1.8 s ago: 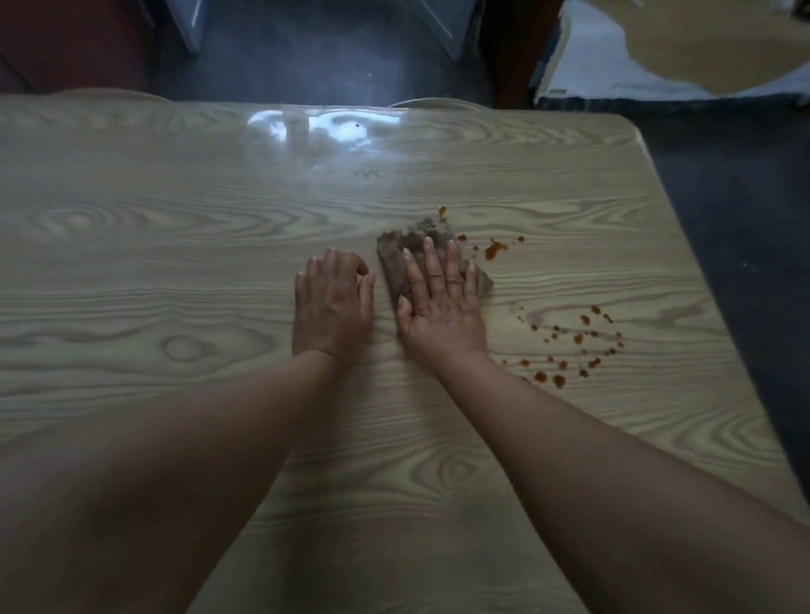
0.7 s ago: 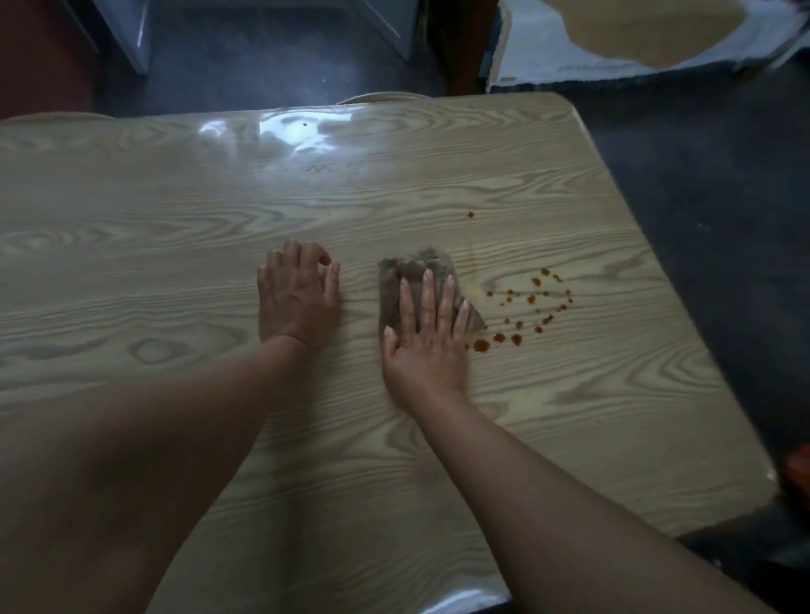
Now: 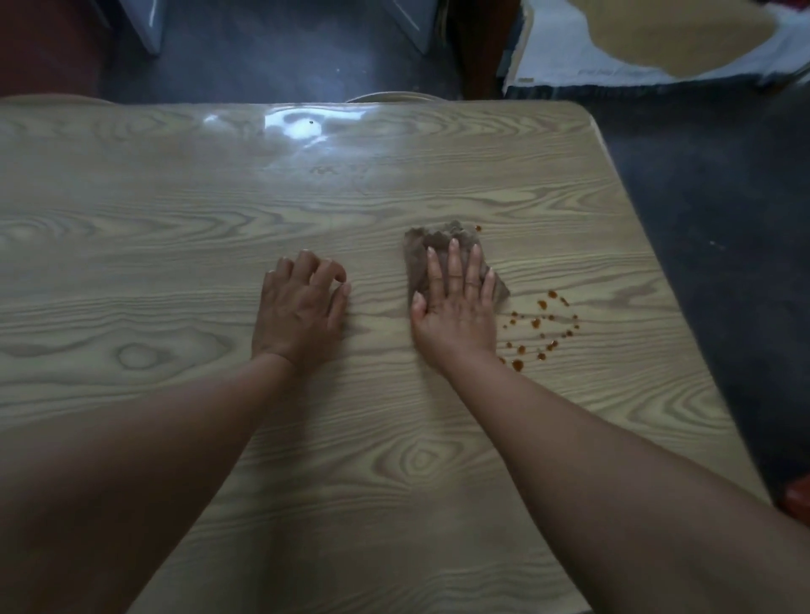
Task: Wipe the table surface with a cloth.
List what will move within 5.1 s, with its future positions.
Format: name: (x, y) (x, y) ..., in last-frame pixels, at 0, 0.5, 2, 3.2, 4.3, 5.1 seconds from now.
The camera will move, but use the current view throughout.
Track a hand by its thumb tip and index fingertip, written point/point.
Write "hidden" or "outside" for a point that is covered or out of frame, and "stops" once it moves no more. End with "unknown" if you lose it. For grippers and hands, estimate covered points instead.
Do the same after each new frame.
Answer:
brown cloth: (449, 262) (480, 232) (548, 268) (575, 326) (575, 352) (218, 310)
left hand: (342, 288)/(337, 281) (344, 286)/(338, 281) (416, 303)/(409, 296) (420, 304)/(408, 299) (407, 349)/(402, 332) (174, 312)/(179, 292)
right hand: (419, 294)/(438, 244) (441, 253)/(471, 216) (512, 292)/(537, 253) (591, 333)/(629, 295) (555, 390)/(580, 343) (218, 356)/(208, 305)

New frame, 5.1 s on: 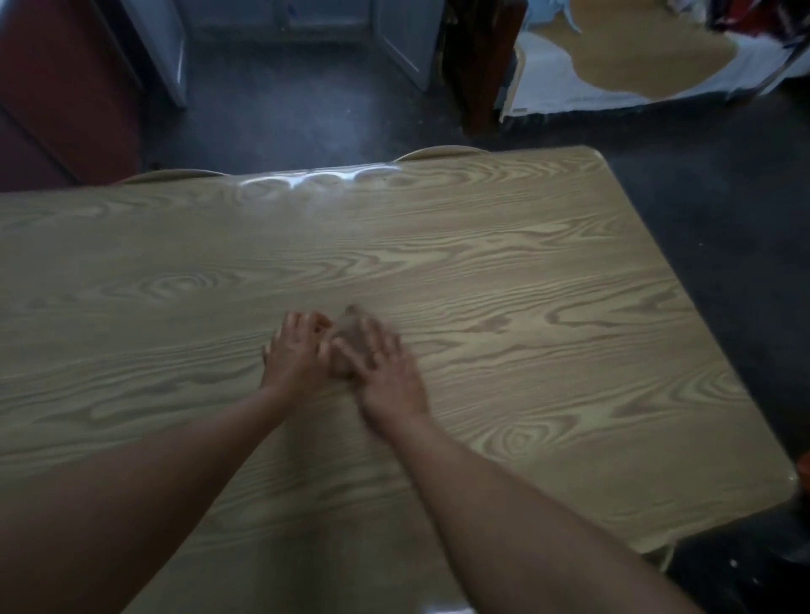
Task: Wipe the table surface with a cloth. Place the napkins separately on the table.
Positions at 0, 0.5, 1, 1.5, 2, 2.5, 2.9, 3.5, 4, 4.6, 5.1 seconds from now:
brown cloth: (353, 335) (369, 241) (199, 365) (196, 336) (229, 310) (342, 251) (412, 190) (224, 216) (92, 343) outside outside
left hand: (327, 340)/(324, 324) (251, 307)/(255, 292) (127, 393)/(156, 416) (138, 328)/(171, 356) (153, 341)/(148, 345) (290, 262)/(274, 257) (310, 227)/(302, 218) (162, 260)/(154, 254) (8, 387)/outside outside outside
right hand: (358, 372)/(344, 332) (346, 264)/(352, 232) (188, 391)/(162, 330) (163, 373)/(170, 304) (209, 329)/(198, 297) (342, 275)/(322, 245) (398, 200)/(402, 171) (207, 239)/(183, 203) (75, 382)/(26, 353) outside (8, 589)/(64, 529)

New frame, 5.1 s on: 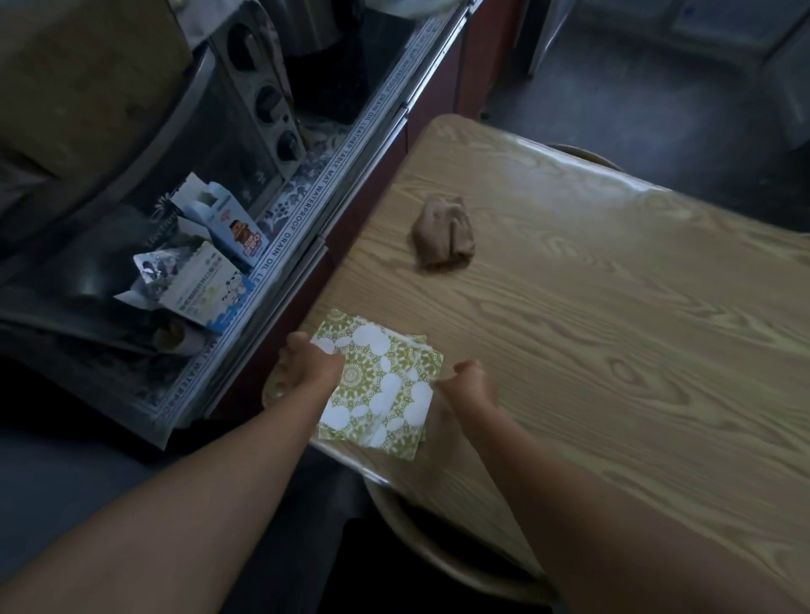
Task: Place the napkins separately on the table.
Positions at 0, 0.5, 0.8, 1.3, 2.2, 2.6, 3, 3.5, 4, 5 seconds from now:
green and white patterned napkin: (373, 382) (374, 386) (388, 392) (419, 416) (464, 417) (485, 419) (487, 427) (490, 440) (493, 443) (498, 442)
green and white patterned napkin: hidden hidden hidden hidden (395, 387) (407, 386) (391, 332) (398, 322) (427, 320) (580, 456)
left hand: (336, 355)/(302, 338) (344, 364)/(308, 356) (355, 375)/(342, 376) (391, 399)/(363, 394) (390, 382)/(370, 383) (392, 380)/(374, 376) (364, 333)/(347, 338) (375, 323)/(354, 326) (405, 320)/(383, 322) (546, 414)/(527, 408)
right hand: (433, 382)/(454, 368) (429, 396)/(444, 394) (435, 401)/(451, 391) (452, 426)/(459, 425) (517, 418)/(507, 418) (533, 433)/(529, 432) (535, 436)/(534, 439) (541, 454)/(541, 452) (547, 459)/(544, 455) (619, 474)/(619, 472)

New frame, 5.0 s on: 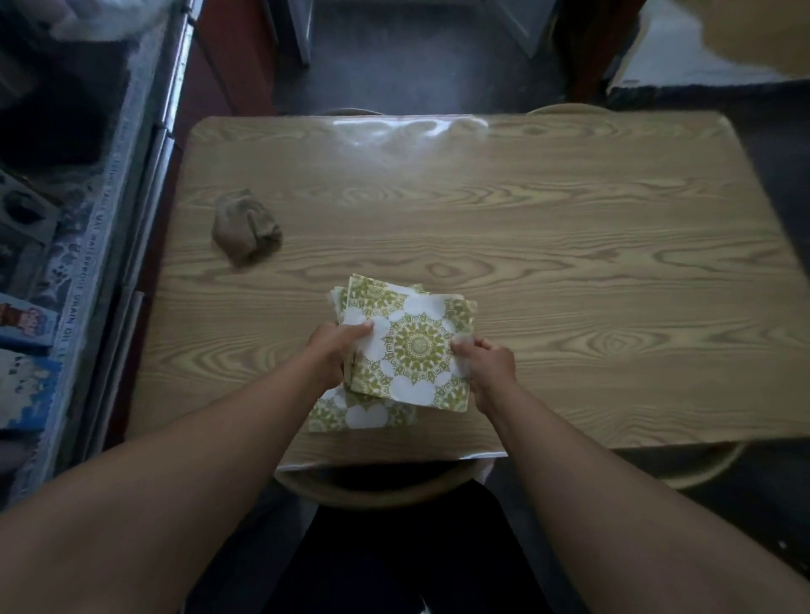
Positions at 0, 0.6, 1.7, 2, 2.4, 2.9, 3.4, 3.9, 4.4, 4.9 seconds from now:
green and white patterned napkin: (413, 346) (515, 358) (640, 368) (636, 363) (630, 354) stops
green and white patterned napkin: hidden hidden (589, 305) (594, 299) (593, 290) (616, 276) (742, 322) outside outside outside
left hand: (377, 329)/(370, 334) (485, 338)/(479, 346) (582, 299)/(560, 301) (588, 293)/(565, 297) (586, 284)/(565, 284) (611, 266)/(592, 267) (736, 316)/(697, 305) outside outside outside
right hand: (450, 344)/(455, 343) (565, 367)/(564, 362) (700, 360)/(692, 356) (697, 356)/(690, 352) (690, 343)/(684, 340) (723, 320)/(719, 322) (790, 318)/(765, 324) outside outside outside

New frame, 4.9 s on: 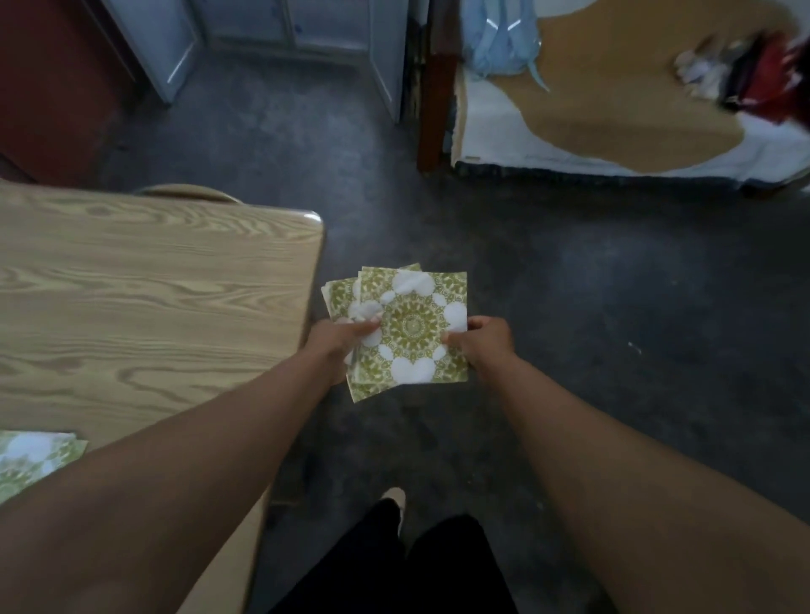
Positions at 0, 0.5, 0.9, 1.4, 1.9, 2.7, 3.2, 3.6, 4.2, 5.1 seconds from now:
green and white patterned napkin: (413, 325) (421, 200) (333, 146) (223, 99) (144, 111) (96, 201) (109, 232) (81, 239) (85, 242) (63, 233)
green and white patterned napkin: (342, 306) (352, 206) (270, 173) (175, 150) (128, 172) (134, 250) (176, 255) (162, 253) (165, 252) (150, 245)
left hand: (386, 323)/(378, 322) (391, 207)/(388, 208) (309, 161)/(304, 169) (203, 117)/(200, 139) (143, 134)/(143, 152) (129, 228)/(131, 242) (174, 255)/(185, 268) (175, 257)/(180, 268) (181, 258)/(180, 264) (162, 252)/(166, 255)
right hand: (439, 339)/(451, 329) (447, 202)/(452, 195) (356, 139)/(358, 137) (239, 90)/(239, 74) (151, 92)/(148, 94) (82, 182)/(83, 182) (78, 220)/(88, 221) (52, 221)/(59, 228) (60, 222)/(64, 231) (41, 219)/(47, 220)

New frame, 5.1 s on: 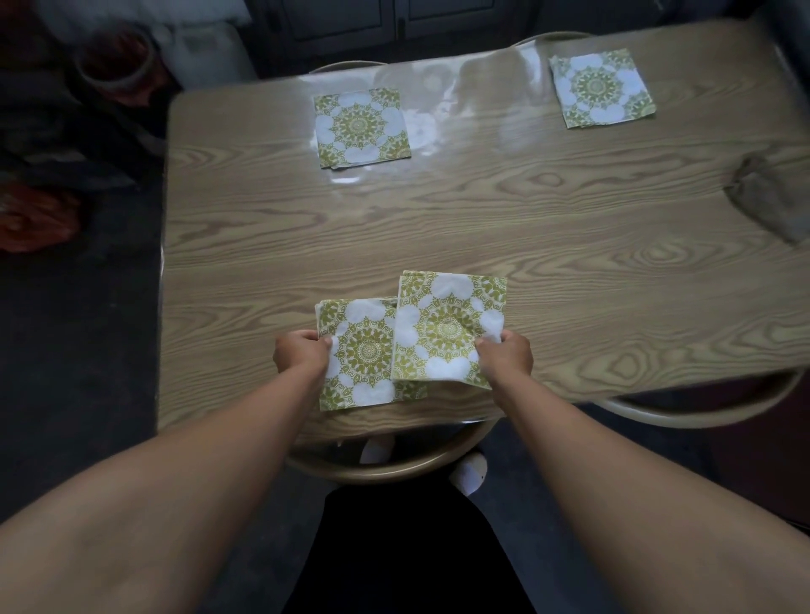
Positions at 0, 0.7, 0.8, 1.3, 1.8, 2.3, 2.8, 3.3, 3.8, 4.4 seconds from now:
green and white patterned napkin: (449, 328) (487, 314) (483, 317) (480, 323) (563, 341) (646, 309) (698, 290) (714, 296) (704, 295) (700, 299)
left hand: (328, 336)/(326, 335) (335, 342)/(332, 342) (335, 341)/(332, 342) (344, 321)/(331, 321) (525, 330)/(512, 327) (598, 305)/(592, 300) (651, 292)/(650, 287) (669, 307)/(654, 298) (655, 312)/(648, 305) (652, 315)/(644, 307)
right hand: (483, 337)/(479, 339) (496, 344)/(502, 339) (498, 344)/(505, 340) (509, 340)/(513, 336) (602, 361)/(605, 356) (693, 323)/(698, 320) (752, 300)/(758, 296) (770, 299)/(767, 301) (755, 299)/(760, 300) (746, 300)/(762, 304)

